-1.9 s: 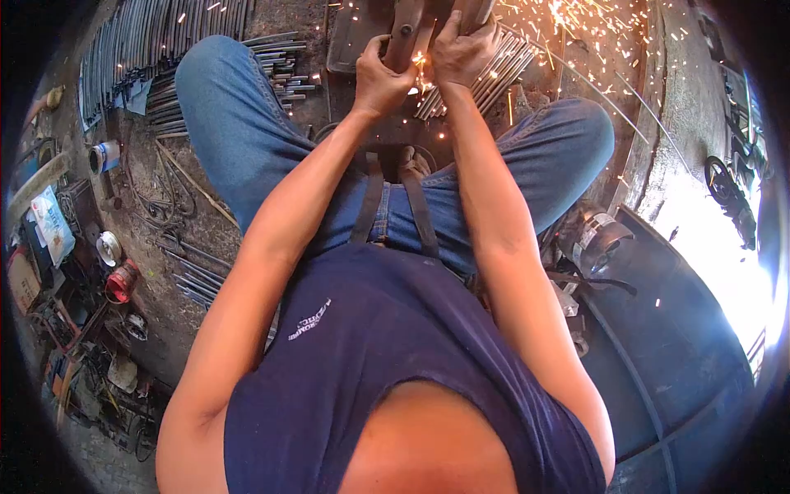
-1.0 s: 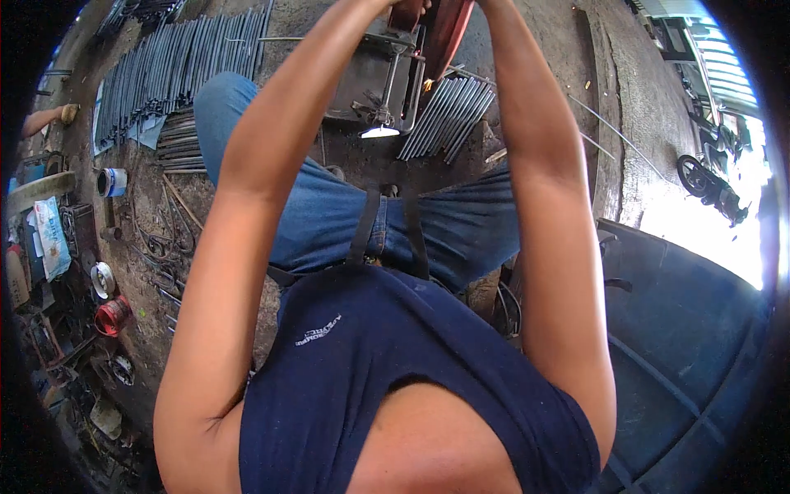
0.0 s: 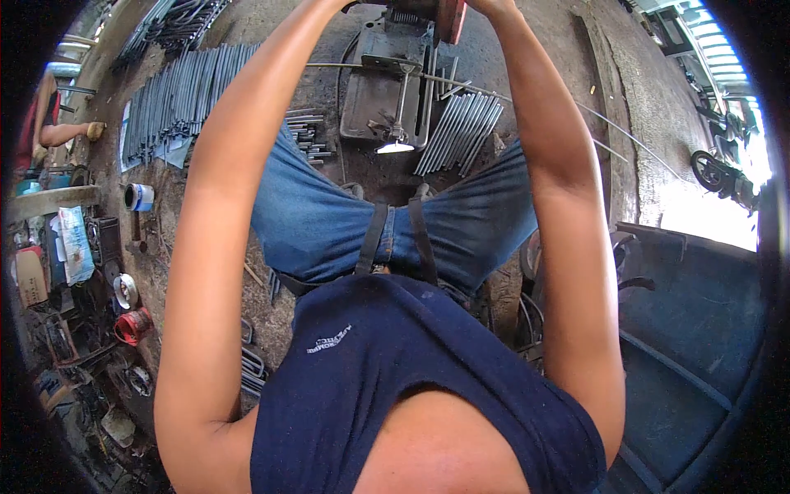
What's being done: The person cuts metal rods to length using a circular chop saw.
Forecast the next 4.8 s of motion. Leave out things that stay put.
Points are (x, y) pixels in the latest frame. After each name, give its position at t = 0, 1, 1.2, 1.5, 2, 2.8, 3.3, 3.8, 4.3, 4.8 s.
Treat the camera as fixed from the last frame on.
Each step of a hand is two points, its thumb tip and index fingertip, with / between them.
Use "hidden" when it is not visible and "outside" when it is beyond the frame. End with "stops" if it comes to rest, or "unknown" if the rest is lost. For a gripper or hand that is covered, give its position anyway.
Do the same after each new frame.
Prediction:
red circular chop saw: (434, 15) (461, 13) stops
left hand: outside (305, 33)/(289, 26) (305, 33)/(286, 27) (295, 37)/(273, 35) (283, 23)/(261, 38) (301, 29)/(280, 34) (303, 31)/(282, 33) (280, 37)/(262, 25) (261, 45)/(245, 37) (260, 39)/(245, 33)
right hand: outside (397, 159)/(403, 159) (412, 153)/(410, 151) (419, 162)/(403, 165) (419, 156)/(413, 160) (396, 151)/(408, 146) (406, 165)/(415, 172) (356, 159)/(357, 163) (344, 65)/(342, 70) (333, 72)/(330, 79)

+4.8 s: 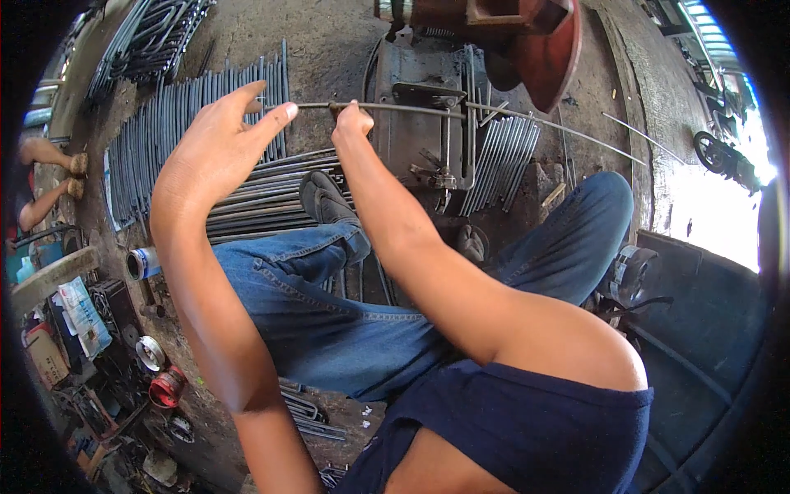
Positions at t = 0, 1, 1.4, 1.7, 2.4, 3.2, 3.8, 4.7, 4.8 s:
red circular chop saw: (525, 35) (525, 35) (525, 35) (488, 13) (471, 7) (468, 46) (471, 51) (469, 59) (470, 57)
steel rod piece: (368, 106) (662, 135) (684, 129) (741, 160) (710, 157) (613, 156) (621, 164) stops
left hand: (290, 109)/(252, 88) outside outside outside outside (516, 33)/(483, 36) (512, 62)/(488, 56) (483, 88)/(479, 99) (483, 88)/(481, 98)
right hand: (355, 100)/(350, 107) (660, 126)/(654, 129) (696, 133)/(690, 138) (725, 155)/(725, 154) (665, 167)/(661, 163) (560, 178)/(560, 171) (539, 180)/(533, 172) (512, 158)/(508, 169) (513, 157)/(509, 167)

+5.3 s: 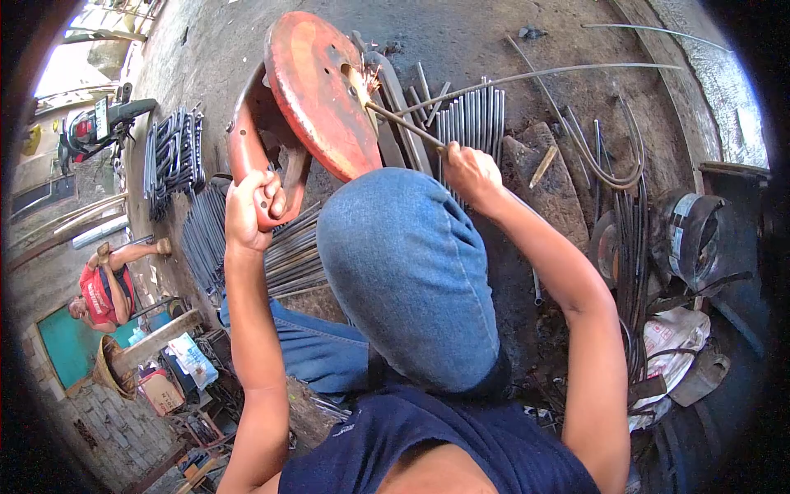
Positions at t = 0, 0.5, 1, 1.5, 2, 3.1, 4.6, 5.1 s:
steel rod piece: (434, 141) (439, 141) (438, 141) (436, 145) (432, 151) (434, 151) (457, 162) (447, 155)
left hand: (265, 170)/(262, 185) (265, 169)/(262, 186) (266, 169)/(264, 186) (266, 170)/(262, 186) (266, 169)/(261, 185) (264, 171)/(259, 183) (264, 161)/(267, 161) (261, 158)/(262, 158)
right hand: (454, 158)/(458, 157) (456, 155)/(460, 156) (455, 156)/(459, 157) (452, 159)/(457, 162) (441, 159)/(451, 168) (449, 164)/(453, 167) (454, 156)/(446, 168) (453, 168)/(457, 178)

